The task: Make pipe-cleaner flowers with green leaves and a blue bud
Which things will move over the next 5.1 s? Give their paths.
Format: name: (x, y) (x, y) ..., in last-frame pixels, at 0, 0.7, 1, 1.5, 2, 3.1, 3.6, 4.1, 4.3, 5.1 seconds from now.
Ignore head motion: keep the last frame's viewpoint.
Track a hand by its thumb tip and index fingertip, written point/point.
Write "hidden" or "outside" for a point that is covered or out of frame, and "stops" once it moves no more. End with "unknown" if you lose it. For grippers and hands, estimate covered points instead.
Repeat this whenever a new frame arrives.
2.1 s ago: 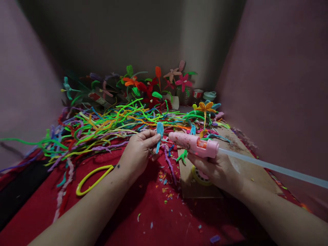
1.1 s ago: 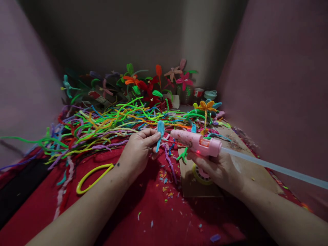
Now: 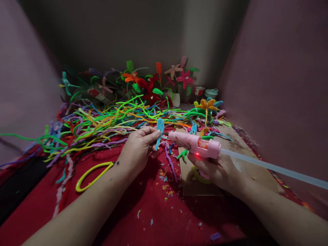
pink hot glue gun: (198, 144) (200, 144) (202, 143) (201, 143) (199, 145) (236, 144) (244, 148) (253, 159) stops
blue pipe-cleaner petal: (160, 128) (162, 129) (162, 130) (162, 130) (160, 128) (161, 130) (163, 130) (163, 130) (163, 130) (171, 134)
blue pipe-cleaner petal: hidden hidden hidden hidden hidden hidden hidden (208, 129) (212, 125) (188, 134)
left hand: (165, 133)/(160, 137) (166, 134)/(162, 138) (166, 135)/(162, 138) (165, 135)/(162, 138) (164, 133)/(160, 138) (164, 134)/(159, 138) (166, 135)/(161, 139) (167, 135)/(162, 141) (167, 135)/(162, 141) (173, 139)/(169, 144)
right hand: (189, 158)/(175, 137) (191, 155)/(178, 133) (192, 153)/(179, 132) (191, 155)/(179, 133) (190, 157)/(176, 136) (231, 153)/(229, 135) (243, 147)/(237, 143) (213, 131)/(206, 131) (214, 123)/(209, 122) (186, 130)/(190, 132)

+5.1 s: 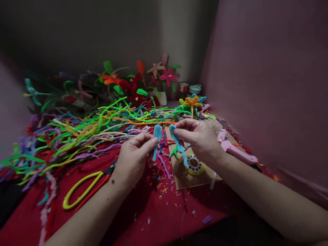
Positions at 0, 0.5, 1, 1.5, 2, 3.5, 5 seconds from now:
blue pipe-cleaner petal: (157, 135) (162, 138) (164, 139) (165, 139) (164, 140) (162, 137) (164, 145)
blue pipe-cleaner petal: (174, 133) (173, 138) (173, 138) (172, 139) (170, 140) (167, 138) (167, 144)
left hand: (161, 140)/(157, 145) (164, 144)/(161, 150) (164, 144)/(162, 151) (166, 146)/(164, 153) (166, 148)/(164, 154) (163, 145)/(164, 148) (161, 146)/(160, 142)
right hand: (171, 129)/(175, 130) (171, 136)/(174, 136) (172, 136)/(174, 136) (172, 139)/(174, 138) (171, 139)/(173, 139) (165, 148)/(167, 155) (168, 148)/(172, 145)

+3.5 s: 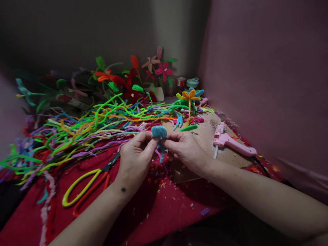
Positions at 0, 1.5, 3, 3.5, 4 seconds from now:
blue pipe-cleaner petal: (157, 133) (159, 140) (162, 139) (162, 139) (156, 136)
left hand: (159, 140)/(159, 143) (156, 141)/(155, 137) (157, 142)/(155, 140) (156, 143)/(154, 140) (143, 149)/(145, 140)
right hand: (161, 143)/(163, 150) (164, 143)/(168, 140) (169, 141)/(171, 142) (171, 141)/(172, 143) (174, 139)/(171, 146)

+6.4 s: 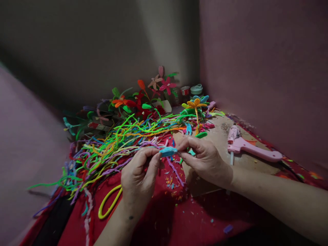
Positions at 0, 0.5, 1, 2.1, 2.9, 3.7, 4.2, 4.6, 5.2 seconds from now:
blue pipe-cleaner petal: (168, 152) (167, 153) (170, 151) (180, 163) hidden (170, 154) (170, 156) (171, 155) (170, 150)
blue pipe-cleaner petal: (170, 150) (169, 151) (172, 149) (181, 163) hidden (171, 152) (172, 154) (172, 154) (172, 147)
left hand: (159, 157)/(161, 157) (162, 153)/(160, 152) (160, 157)/(160, 153) (169, 171)/(178, 169) unknown
right hand: (181, 153)/(179, 155) (180, 153)/(178, 157) (183, 153)/(180, 159) (176, 157)/(176, 161) (185, 135)/(189, 144) (176, 157)/(176, 156) (176, 160)/(178, 155) (176, 159)/(178, 156) (185, 149)/(184, 155)

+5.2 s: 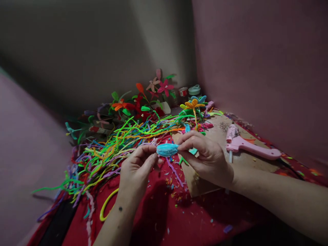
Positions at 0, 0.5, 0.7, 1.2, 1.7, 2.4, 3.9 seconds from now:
blue pipe-cleaner petal: (167, 151) (169, 145) (168, 146) (154, 144) (151, 148) stops
blue pipe-cleaner petal: (168, 148) (171, 143) (170, 144) (155, 142) (152, 146) stops
left hand: (159, 154)/(157, 151) (172, 158)/(173, 154) (173, 158)/(174, 153) (158, 151)/(157, 151) (151, 156)/(148, 160) (190, 129)/(185, 131) (188, 137)/(185, 143)
right hand: (181, 150)/(180, 155) (172, 153)/(177, 149) (172, 154)/(179, 151) (178, 142)/(181, 144) (197, 117)/(197, 116) (203, 113)/(202, 108) (185, 131)/(185, 131)

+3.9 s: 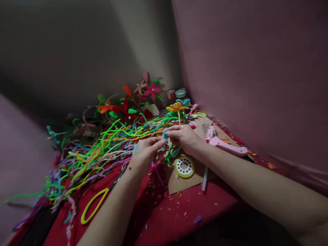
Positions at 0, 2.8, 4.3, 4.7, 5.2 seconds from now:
pink hot glue gun: (221, 143) (162, 134) (159, 145) (162, 145) (158, 147)
blue pipe-cleaner petal: (165, 135) (124, 150) (121, 152) stops
left hand: (167, 140)/(166, 145) (139, 152)/(138, 158) (138, 153)/(135, 158) stops
right hand: (165, 134)/(166, 134) (161, 147)/(155, 143) (157, 157)/(147, 143) (160, 157)/(153, 150) (157, 159)/(144, 145)

